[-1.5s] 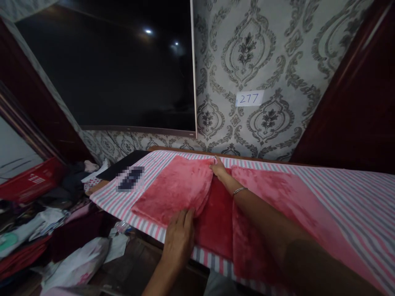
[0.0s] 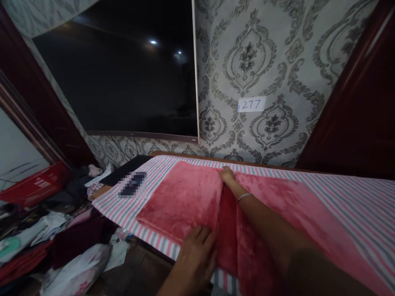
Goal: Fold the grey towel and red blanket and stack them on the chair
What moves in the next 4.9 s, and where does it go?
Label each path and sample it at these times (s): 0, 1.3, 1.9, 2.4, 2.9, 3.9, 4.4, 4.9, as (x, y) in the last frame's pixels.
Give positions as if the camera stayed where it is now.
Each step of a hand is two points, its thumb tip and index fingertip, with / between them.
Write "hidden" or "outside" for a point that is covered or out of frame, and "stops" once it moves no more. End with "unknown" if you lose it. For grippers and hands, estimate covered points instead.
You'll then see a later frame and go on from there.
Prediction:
pinkish-red plush blanket: (227, 220) (229, 226) (227, 218) (227, 216) (222, 210) (280, 217) (276, 225) (278, 222)
left hand: (211, 247)/(218, 231) (202, 231)/(209, 224) (161, 201)/(157, 202) (154, 209)/(156, 202) (154, 213)/(152, 204) (359, 285)/(376, 255) outside/(357, 282) outside/(375, 285)

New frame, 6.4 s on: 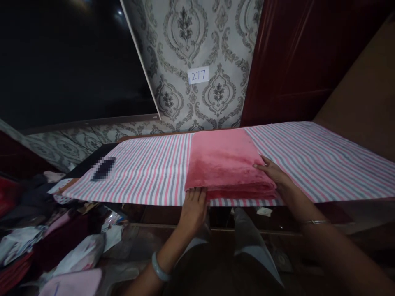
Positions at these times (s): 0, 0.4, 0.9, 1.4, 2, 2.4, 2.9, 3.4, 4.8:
pinkish-red plush blanket: (225, 161) (226, 161) (228, 160) (228, 161) (225, 158) (224, 158) (208, 162) (186, 166) (188, 165)
left hand: (205, 201)/(206, 188) (196, 193)/(199, 189) (198, 187)/(201, 185) (198, 187)/(201, 188) (244, 180)/(237, 145) (240, 157)/(244, 151) unknown

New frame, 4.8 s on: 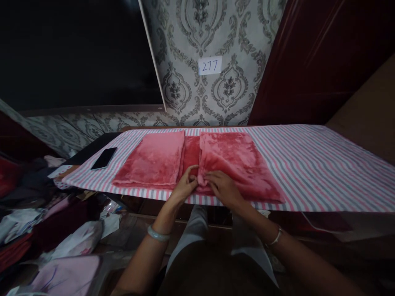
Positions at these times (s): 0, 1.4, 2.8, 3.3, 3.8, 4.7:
right hand: (213, 177)/(205, 176) (220, 134)/(219, 136) (210, 134)/(208, 131) (236, 142)/(237, 137) (239, 151)/(240, 143) (281, 188)/(276, 185)

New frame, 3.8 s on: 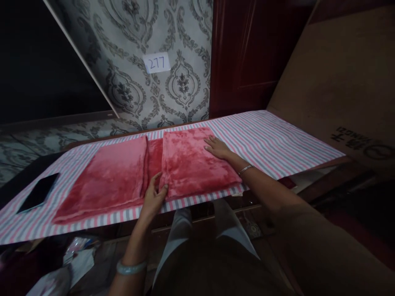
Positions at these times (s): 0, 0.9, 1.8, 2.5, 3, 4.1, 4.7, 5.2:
right hand: (203, 148)/(204, 140) (238, 175)/(235, 174) (238, 177)/(233, 175) (232, 183)/(228, 172) (235, 179)/(228, 176) (235, 181)/(231, 177) (237, 183)/(232, 180) (236, 185)/(230, 184)

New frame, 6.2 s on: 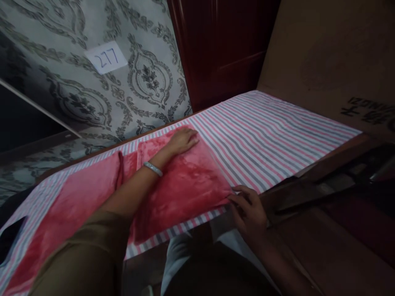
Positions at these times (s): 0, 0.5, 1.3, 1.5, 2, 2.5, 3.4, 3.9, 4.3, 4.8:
pinkish-red plush blanket: (130, 189) (128, 193) (131, 196) (130, 197) (131, 197) (128, 198) (129, 198) stops
left hand: (196, 140)/(196, 134) (204, 162)/(206, 147) (180, 224)/(187, 215) (179, 226)/(187, 218) (182, 221)/(189, 210) (202, 214)/(207, 201) (201, 196)/(207, 188) (199, 212)/(206, 207) (195, 214)/(200, 211) (176, 220)/(180, 217)
right hand: (233, 201)/(226, 198) (234, 205)/(229, 204) (213, 211)/(205, 213) (215, 214)/(207, 215) (213, 214)/(204, 216) (235, 207)/(234, 195) (218, 195)/(223, 179) (227, 200)/(224, 178) (226, 200)/(224, 179) (223, 200)/(223, 176)

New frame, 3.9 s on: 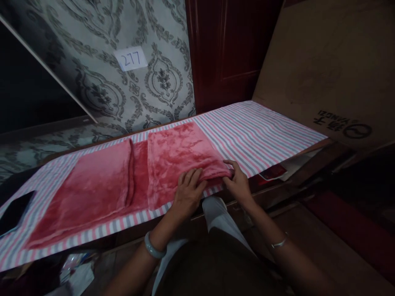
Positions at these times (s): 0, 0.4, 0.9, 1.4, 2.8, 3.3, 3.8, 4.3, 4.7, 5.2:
left hand: (201, 188)/(207, 183) (198, 189)/(202, 187) (182, 193)/(185, 190) (169, 199)/(170, 196) (185, 163)/(188, 156) (183, 140)/(183, 132) (199, 132)/(199, 128) (171, 141)/(170, 135) (171, 139)/(169, 133) (176, 175)/(173, 159)
right hand: (224, 177)/(223, 162) (224, 177)/(223, 163) (222, 178)/(221, 161) (225, 179)/(223, 163) (211, 183)/(203, 177) (203, 198)/(192, 183) (200, 199)/(192, 184) (187, 203)/(173, 183) (188, 203)/(174, 184) (202, 186)/(197, 169)

